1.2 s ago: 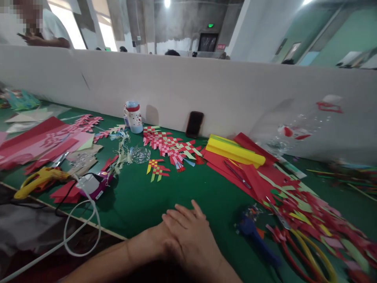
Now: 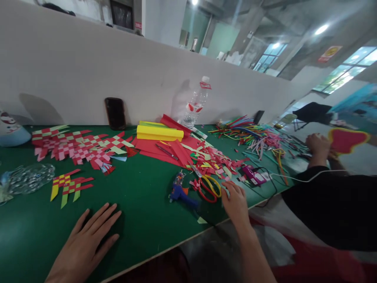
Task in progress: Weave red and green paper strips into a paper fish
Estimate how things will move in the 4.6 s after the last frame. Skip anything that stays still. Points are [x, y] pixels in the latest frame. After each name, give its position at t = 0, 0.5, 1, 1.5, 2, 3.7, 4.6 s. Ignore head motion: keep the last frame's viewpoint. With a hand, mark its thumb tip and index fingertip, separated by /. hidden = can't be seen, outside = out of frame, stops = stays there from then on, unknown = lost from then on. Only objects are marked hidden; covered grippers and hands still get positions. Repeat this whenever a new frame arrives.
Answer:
red paper rectangle: [181, 153] [181, 153] [186, 143] [192, 132] [132, 210] [135, 207] [125, 204]
blue glue gun: [181, 195] [181, 195] [181, 195] [181, 195] [181, 195] [203, 173] [206, 172]
left hand: [115, 235]/[122, 213] [116, 233]/[122, 212] [117, 231]/[123, 211] [117, 231]/[123, 211] [120, 237]/[125, 212] [120, 237]/[123, 210] [86, 195]/[86, 178]
right hand: [223, 187]/[220, 183] [187, 155]/[189, 149] unknown

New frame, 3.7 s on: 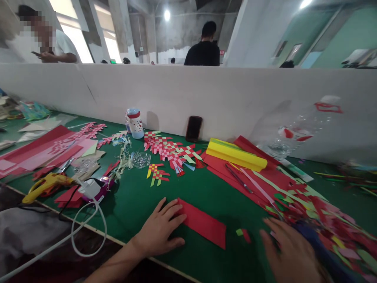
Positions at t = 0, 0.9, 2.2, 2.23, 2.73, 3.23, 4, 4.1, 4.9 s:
red paper rectangle: [200, 222] [189, 214] [205, 207] [206, 206] [205, 206] [205, 208] [206, 211] [206, 211] [207, 207]
pink paper strip: [256, 185] [256, 185] [243, 172] [244, 172] [260, 184] [215, 179] [213, 190] stops
light green paper strip: [272, 184] [272, 184] [272, 184] [272, 184] [272, 184] [272, 184] [283, 191] [268, 178] [187, 201]
left hand: [182, 241]/[188, 217] [164, 188]/[166, 174] [187, 208]/[194, 203] [187, 207]/[194, 203] [185, 207]/[194, 203] [185, 208]/[194, 205] [184, 207]/[194, 204] [185, 206]/[194, 202] [187, 193]/[186, 186]
right hand: [250, 234]/[251, 220] [197, 225]/[194, 213] [240, 181]/[239, 176] [241, 179]/[242, 174] [254, 175]/[256, 173] [219, 183]/[214, 179] [270, 187]/[275, 182] [267, 185]/[269, 181] [212, 221]/[201, 211]

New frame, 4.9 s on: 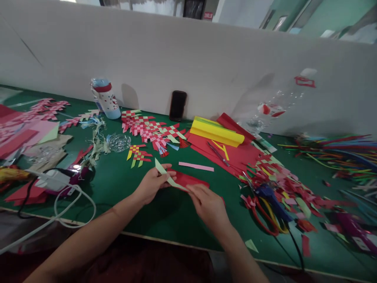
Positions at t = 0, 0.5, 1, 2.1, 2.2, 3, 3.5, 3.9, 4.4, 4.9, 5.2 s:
light green paper strip: [171, 180] [183, 185] [196, 178] [211, 163] [211, 163] [211, 163] [211, 163] [208, 163] [227, 162] [247, 161] [243, 165]
left hand: [171, 172]/[170, 166] [183, 176]/[182, 172] [173, 183]/[179, 179] [175, 203]/[180, 189] stops
right hand: [194, 194]/[184, 187] [196, 187]/[195, 175] [205, 182]/[204, 183] [200, 183]/[190, 176] [188, 194]/[177, 184] [195, 200]/[186, 186] [213, 178]/[209, 172] [218, 166]/[214, 161] [222, 165]/[219, 163] [244, 168]/[242, 166] [241, 167]/[241, 163]

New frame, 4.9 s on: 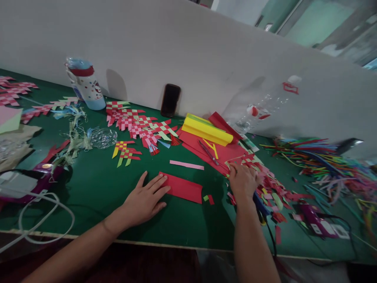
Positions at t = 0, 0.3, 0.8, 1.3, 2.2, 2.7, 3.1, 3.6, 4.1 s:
red paper rectangle: [181, 188] [181, 188] [172, 187] [170, 192] [169, 195] [169, 198] [169, 202] [166, 215] [155, 222]
light green paper strip: [234, 160] [231, 163] [233, 171] stops
left hand: [166, 201]/[170, 188] [165, 202]/[170, 189] [162, 203]/[166, 191] [154, 200]/[155, 196] [154, 198]/[151, 199] [153, 189]/[156, 184] [155, 192]/[157, 194] [152, 202]/[159, 202] [152, 210]/[152, 214]
right hand: [232, 167]/[230, 165] [230, 166]/[230, 162] [183, 195]/[179, 186] [179, 202]/[174, 199] [181, 202]/[181, 205] [181, 205]/[180, 205] [179, 193]/[176, 192] [171, 204]/[168, 209] [165, 214]/[163, 220]

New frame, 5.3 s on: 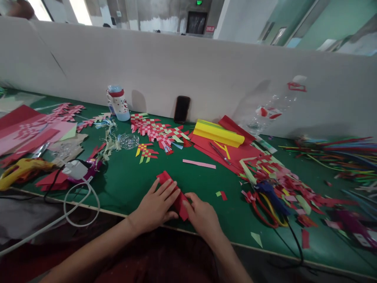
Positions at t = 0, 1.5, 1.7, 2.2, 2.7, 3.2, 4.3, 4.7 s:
red paper rectangle: [175, 197] [170, 191] stops
craft knife: [220, 153] [217, 150] [216, 151] [221, 197] [209, 215] [197, 208] stops
left hand: [179, 215]/[180, 192] [171, 206]/[177, 188] [173, 205]/[177, 186] [172, 204]/[176, 187] [175, 200]/[177, 188] [176, 201]/[180, 189] [177, 210]/[183, 192] unknown
right hand: [186, 200]/[184, 198] [218, 156]/[220, 151] [215, 153]/[218, 149] [217, 194]/[213, 184] [207, 215]/[203, 206] [204, 214]/[199, 205] [204, 209]/[200, 203] [204, 207]/[200, 201]

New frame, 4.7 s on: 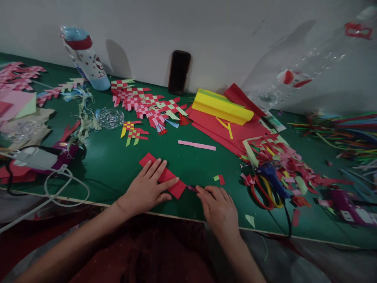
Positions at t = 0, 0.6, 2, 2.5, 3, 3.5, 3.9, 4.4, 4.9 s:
craft knife: [194, 189] [192, 188] [191, 186] [189, 184] [187, 180] [185, 179] [183, 185] [182, 181] [179, 178]
right hand: [200, 193]/[196, 187] [199, 191]/[194, 185] [195, 189]/[192, 183] [194, 186]/[191, 181] [193, 183]/[190, 179] [190, 180]/[187, 176] [190, 187]/[186, 182] [189, 184]/[185, 180] [186, 181]/[183, 177]

